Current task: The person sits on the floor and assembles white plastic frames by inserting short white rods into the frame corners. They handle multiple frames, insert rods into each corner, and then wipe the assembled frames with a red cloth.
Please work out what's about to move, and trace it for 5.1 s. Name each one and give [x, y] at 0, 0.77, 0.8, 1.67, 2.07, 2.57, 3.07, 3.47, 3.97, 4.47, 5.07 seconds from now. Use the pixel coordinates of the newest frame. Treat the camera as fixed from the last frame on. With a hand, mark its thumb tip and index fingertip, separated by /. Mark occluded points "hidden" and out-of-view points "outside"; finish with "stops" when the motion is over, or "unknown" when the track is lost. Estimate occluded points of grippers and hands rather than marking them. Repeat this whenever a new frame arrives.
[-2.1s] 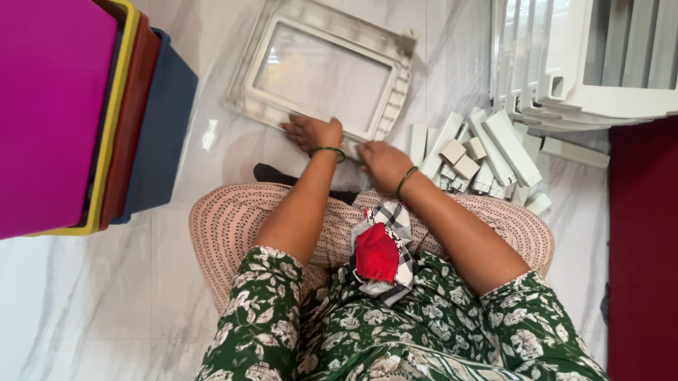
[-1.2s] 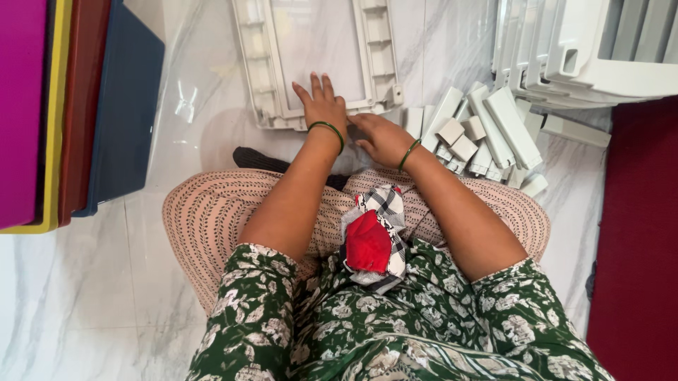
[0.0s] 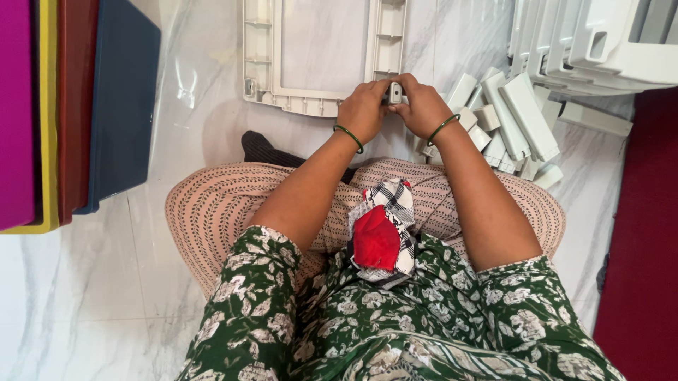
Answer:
white rectangular plastic frame: [324, 40] [349, 30] [349, 30] [349, 30] [349, 30] [336, 29] [331, 22] outside [350, 7] [355, 29] [358, 36]
small white caster piece: [395, 93] [446, 103] [454, 107] [467, 112] hidden hidden hidden hidden hidden hidden hidden
left hand: [385, 107]/[389, 83] [434, 122]/[439, 92] [440, 126]/[445, 97] [467, 128]/[460, 103] [439, 134]/[439, 108] [347, 123]/[348, 107] [349, 116]/[350, 102] [377, 95]/[381, 77] [320, 79]/[310, 72] [335, 98]/[304, 112] [342, 141]/[330, 129]
right hand: [392, 107]/[396, 81] [442, 120]/[456, 91] [449, 123]/[465, 96] [475, 122]/[490, 104] [444, 117]/[448, 100] [368, 127]/[363, 104] [374, 115]/[367, 102] [388, 98]/[406, 76] [360, 137]/[364, 96] [387, 119]/[374, 92] [376, 128]/[370, 97]

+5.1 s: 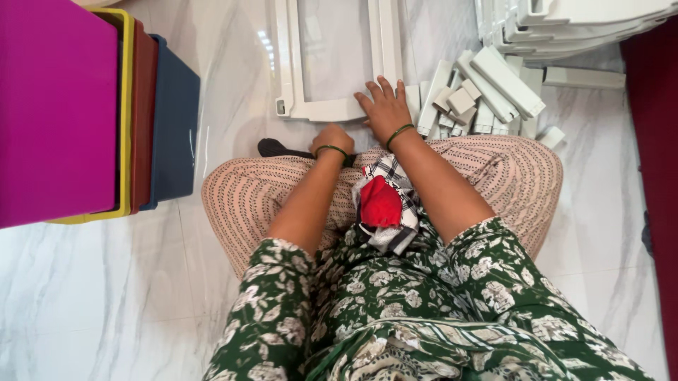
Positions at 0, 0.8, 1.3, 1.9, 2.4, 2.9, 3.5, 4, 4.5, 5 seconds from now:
white rectangular plastic frame: [337, 44] [338, 31] [338, 31] [340, 25] outside outside [388, 3] [405, 15] [419, 10] outside
red and checkered cloth: [386, 205] [386, 205] [384, 157] [337, 90] [342, 86] [331, 113] [344, 112] [372, 103] [345, 108] outside
left hand: [343, 139]/[333, 132] [379, 138]/[363, 151] [367, 117]/[353, 124] [312, 70]/[275, 69] [303, 41]/[274, 43] [327, 49]/[307, 45] [341, 59]/[326, 51] [328, 48]/[333, 48] [322, 52]/[333, 69] [332, 61]/[336, 41]
right hand: [368, 121]/[358, 95] [363, 129]/[372, 121] [378, 155]/[370, 146] [352, 112]/[340, 84] [369, 95]/[346, 73] [345, 129]/[347, 89] [349, 128]/[351, 91] [363, 105]/[385, 84] [344, 127]/[350, 93] outside

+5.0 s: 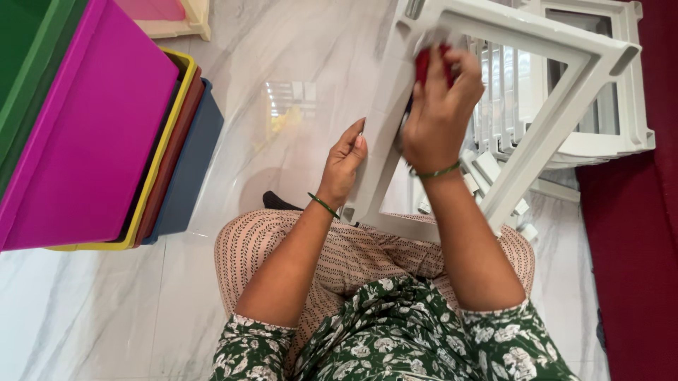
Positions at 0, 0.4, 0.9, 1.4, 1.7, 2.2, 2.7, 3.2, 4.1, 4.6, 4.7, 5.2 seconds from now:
white rectangular plastic frame: [479, 119] [468, 112] [481, 117] [467, 127] [453, 130] [457, 134] [454, 136] [445, 140] [449, 137] [439, 144] [443, 146] [434, 149]
red and checkered cloth: [432, 66] [393, 118] [409, 35] [383, 95] [373, 150] [374, 212] [361, 240] [398, 48] [373, 24] [342, 58] [352, 52] [431, 43]
left hand: [364, 139]/[368, 120] [365, 138]/[368, 119] [348, 132]/[382, 115] [332, 127]/[378, 113] [334, 120]/[386, 113] [379, 129]/[380, 109] [377, 132]/[372, 135] [370, 132]/[358, 137] [378, 134]/[350, 118] [383, 130]/[345, 99] stops
right hand: [420, 89]/[435, 53] [380, 144]/[378, 120] [397, 79]/[386, 49] [362, 123]/[365, 94] [350, 184]/[353, 152] [365, 229]/[360, 214] [356, 250]/[353, 242] [354, 86]/[390, 44] [341, 55]/[356, 42] [328, 73]/[348, 27] [336, 70]/[354, 27] [415, 63]/[432, 32]

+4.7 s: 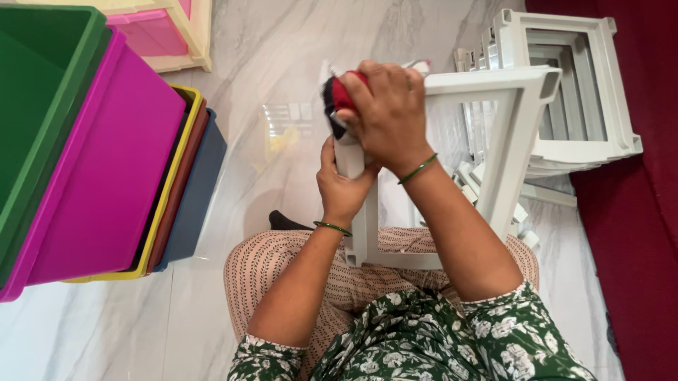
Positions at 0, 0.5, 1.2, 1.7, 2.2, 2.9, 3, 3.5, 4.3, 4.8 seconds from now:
white rectangular plastic frame: [436, 171] [429, 175] [429, 175] [426, 175] [430, 174] [435, 171] [432, 172] [417, 178] [408, 174] [408, 174]
red and checkered cloth: [349, 95] [417, 84] [503, 87] [510, 124] [520, 106] [511, 111] [504, 118] [495, 139] [467, 168] [462, 226]
left hand: [379, 160]/[342, 133] [377, 160]/[342, 130] [369, 161]/[339, 132] [363, 160]/[341, 131] [366, 157]/[328, 123] [373, 111]/[380, 79] [370, 116]/[379, 81] [377, 131]/[331, 111] [366, 164]/[330, 143] [365, 164]/[333, 142]
right hand: [335, 111]/[349, 76] [404, 101]/[417, 75] [499, 104]/[512, 72] [501, 137]/[543, 102] [509, 110]/[547, 85] [502, 110]/[534, 84] [500, 112]/[529, 93] [494, 151]/[532, 118] [451, 191]/[468, 162] [443, 238]/[477, 215]

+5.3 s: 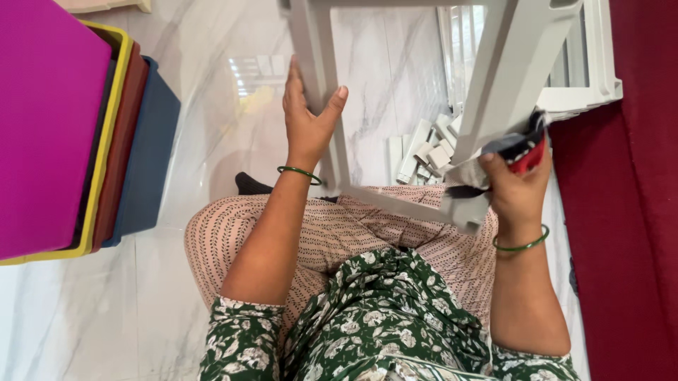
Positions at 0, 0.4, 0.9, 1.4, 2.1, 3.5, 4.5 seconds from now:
white rectangular plastic frame: [408, 101] [372, 93] [388, 139] [403, 168] [403, 156] [389, 139] [391, 156]
red and checkered cloth: [506, 157] [372, 183] [409, 173] [301, 87] [310, 130] [309, 206] [337, 224]
left hand: [347, 92]/[295, 55] [360, 134]/[314, 76] [283, 109]/[333, 90] [272, 114]/[328, 94] [287, 90]/[314, 86] [290, 88]/[297, 93] [356, 146]/[307, 124]
right hand: [481, 151]/[500, 138] [372, 185]/[380, 173] [385, 179]/[423, 133] [300, 119]/[304, 89] [322, 160]/[321, 123] [315, 241]/[319, 204] [342, 253]/[336, 238]

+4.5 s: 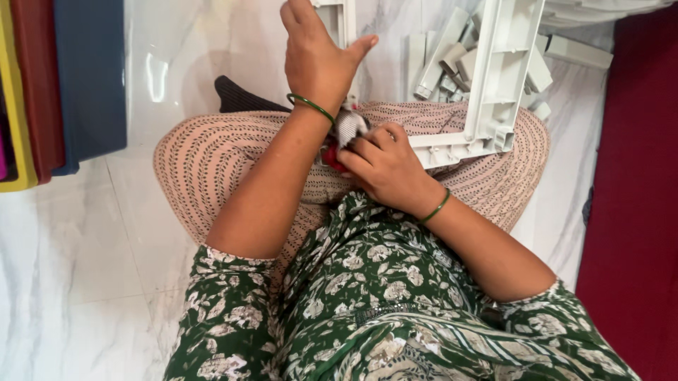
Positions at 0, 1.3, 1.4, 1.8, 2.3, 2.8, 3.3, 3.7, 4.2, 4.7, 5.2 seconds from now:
white rectangular plastic frame: [415, 53] [408, 22] [410, 17] [408, 14] [415, 5] [418, 12] [420, 16] [429, 11] [432, 9] [426, 17] [417, 40]
red and checkered cloth: [344, 140] [489, 75] [471, 74] [485, 67] [499, 9] outside outside outside outside [364, 20] [387, 118]
left hand: [370, 38]/[306, 2] [336, 42]/outside [338, 41]/outside [346, 38]/outside [348, 34]/outside [350, 35]/outside [355, 16]/outside outside outside [348, 7]/outside [364, 48]/outside
right hand: [349, 174]/[343, 156] [496, 86]/[509, 62] [472, 86]/[491, 65] [487, 71]/[508, 54] [463, 38]/[501, 12] outside outside outside outside [371, 58]/[363, 36] [372, 155]/[359, 145]

